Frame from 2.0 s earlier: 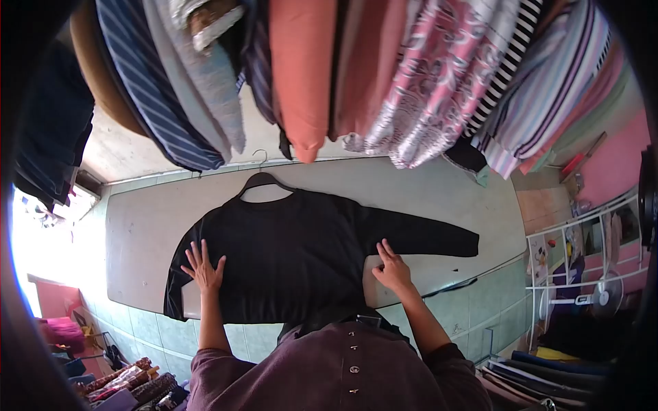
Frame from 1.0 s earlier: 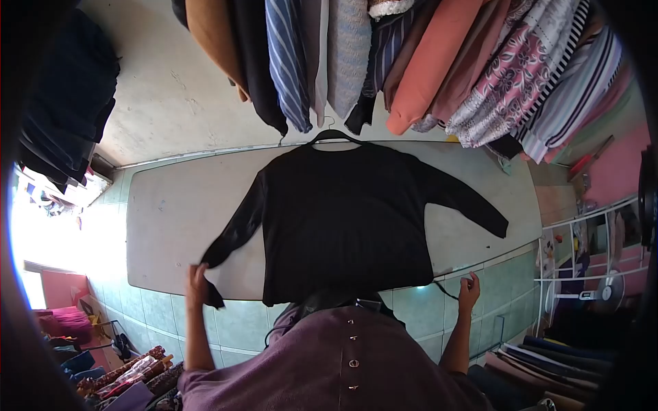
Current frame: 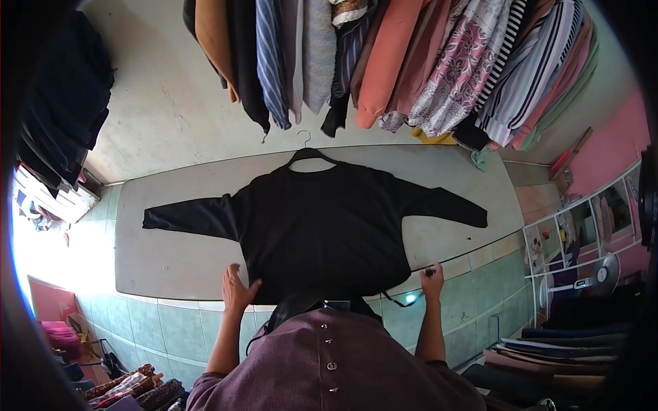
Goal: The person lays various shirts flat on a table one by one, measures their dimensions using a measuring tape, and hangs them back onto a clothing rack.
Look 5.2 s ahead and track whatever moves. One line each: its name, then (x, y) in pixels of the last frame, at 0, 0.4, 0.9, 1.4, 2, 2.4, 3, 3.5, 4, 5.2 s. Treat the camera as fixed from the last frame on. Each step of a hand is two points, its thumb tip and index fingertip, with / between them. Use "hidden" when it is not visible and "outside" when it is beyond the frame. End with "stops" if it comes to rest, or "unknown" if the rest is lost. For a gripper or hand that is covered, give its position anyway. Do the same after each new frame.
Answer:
black long-sleeved shirt on a hanger: (322, 228) (323, 227) (322, 223) (322, 223) (322, 223) (322, 223) (329, 223) (332, 233) (309, 214) (305, 216)
retractable measuring tape with black lanyard: (430, 272) (405, 227) (363, 231) (347, 229) (411, 207) (409, 209) (413, 276) (433, 286) (380, 173) (441, 264)
right hand: (419, 272)/(432, 262) (404, 229)/(401, 208) (352, 233)/(358, 212) (340, 232)/(340, 225) (409, 208)/(410, 208) (405, 209)/(408, 208) (403, 277)/(419, 262) (427, 278)/(428, 285) (374, 173)/(380, 159) (435, 260)/(440, 255)

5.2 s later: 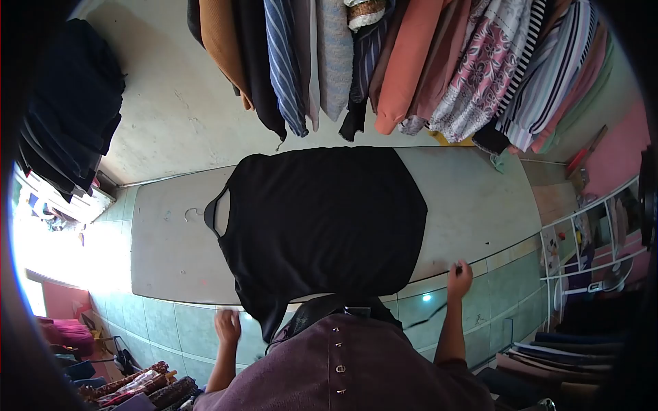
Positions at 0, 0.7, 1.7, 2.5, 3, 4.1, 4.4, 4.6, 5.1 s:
black long-sleeved shirt on a hanger: (324, 221) (321, 226) (315, 227) (315, 227) (315, 227) (321, 221) (319, 224) (317, 226) (292, 245)
retractable measuring tape with black lanyard: (459, 270) (415, 249) (325, 273) (426, 238) (429, 237) (449, 199) (561, 167) (516, 181) (427, 232)
left hand: (237, 312)/(235, 315) (242, 269)/(228, 250) (268, 268)/(268, 269) (212, 259)/(210, 262) (211, 258)/(209, 263) (221, 259)/(211, 259) (207, 257)/(210, 263) (204, 262)/(205, 265) (169, 286)/(169, 288)
right hand: (453, 266)/(458, 261) (408, 251)/(410, 230) (319, 275)/(322, 272) (417, 240)/(421, 239) (424, 240)/(426, 238) (433, 201)/(446, 186) (562, 151)/(574, 151) (512, 170)/(522, 168) (414, 231)/(427, 226)

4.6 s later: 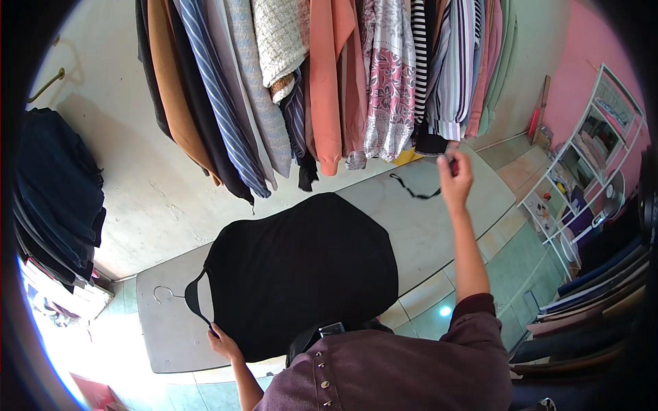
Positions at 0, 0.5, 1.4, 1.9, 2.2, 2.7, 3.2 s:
black long-sleeved shirt on a hanger: (303, 272) (285, 292) (318, 296) (420, 241) (470, 185) (435, 0) outside
retractable measuring tape with black lanyard: (452, 166) (404, 246) (409, 236) stops
left hand: (212, 324)/(214, 329) (185, 349)/(186, 352) (251, 219)/(231, 213) (379, 61)/(371, 36) (329, 68)/(328, 37) (308, 72)/(308, 47) (313, 85)/(311, 55)
right hand: (441, 159)/(450, 153) (391, 249)/(402, 241) (432, 293)/(424, 263) (542, 254)/(538, 237) (598, 161)/(593, 127) outside outside

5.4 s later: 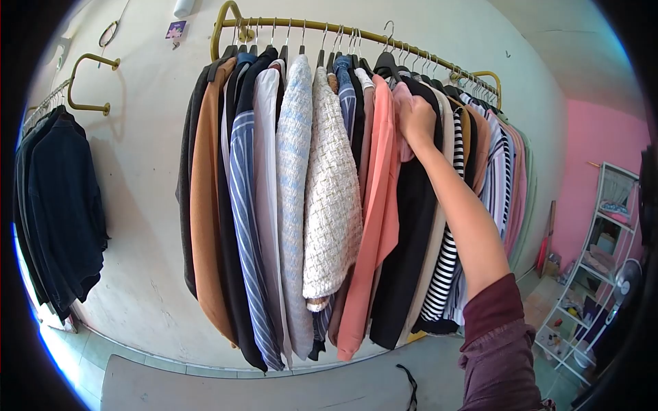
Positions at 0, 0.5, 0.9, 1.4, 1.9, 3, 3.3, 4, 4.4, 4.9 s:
retractable measuring tape with black lanyard: (413, 399) (413, 399) (413, 399) (413, 399) (413, 399) (413, 399) (413, 399) (413, 399) (419, 407) (440, 395)
pink ruffled blouse on a hanger: hidden (413, 304) (423, 375) outside outside outside outside outside outside outside

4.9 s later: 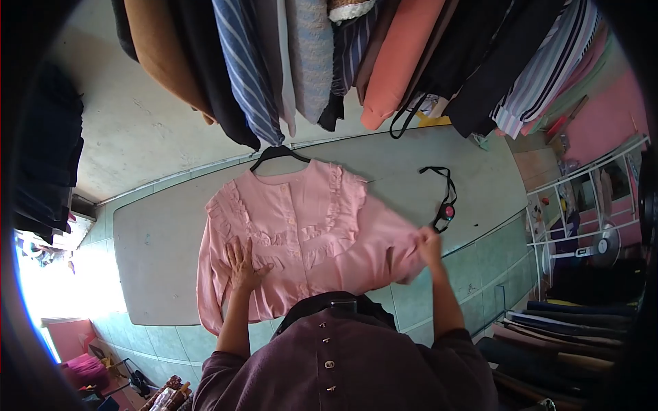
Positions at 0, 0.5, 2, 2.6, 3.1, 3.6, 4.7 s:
right hand: (417, 234)/(418, 233) (355, 242)/(367, 216) (400, 271)/(398, 268) (399, 236)/(405, 232) (376, 223)/(376, 203) (388, 197)/(387, 205) (384, 189)/(397, 178)

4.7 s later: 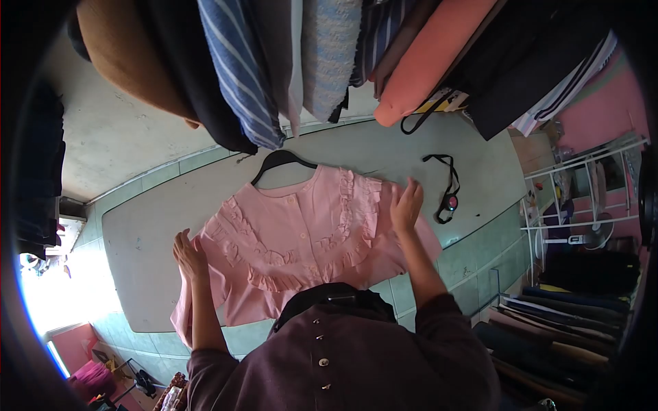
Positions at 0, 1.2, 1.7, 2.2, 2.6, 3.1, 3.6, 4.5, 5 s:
retractable measuring tape with black lanyard: (449, 202) (449, 202) (449, 202) (507, 220) (531, 248) (331, 237) (310, 244) (339, 213) (391, 186)
left hand: (197, 238)/(188, 229) (211, 238)/(205, 235) (238, 259)/(215, 245) (208, 264)/(194, 253) (204, 248)/(198, 244) (209, 237)/(201, 227) (246, 247)/(246, 239) (214, 230)/(210, 231) (213, 230)/(210, 232)
right hand: (395, 188)/(409, 177) (389, 186)/(394, 181) (414, 199)/(429, 185) (512, 214)/(509, 212) (544, 240)/(530, 231) (329, 236)/(324, 236) (304, 249)/(303, 242) (336, 214)/(338, 211) (384, 186)/(384, 184)

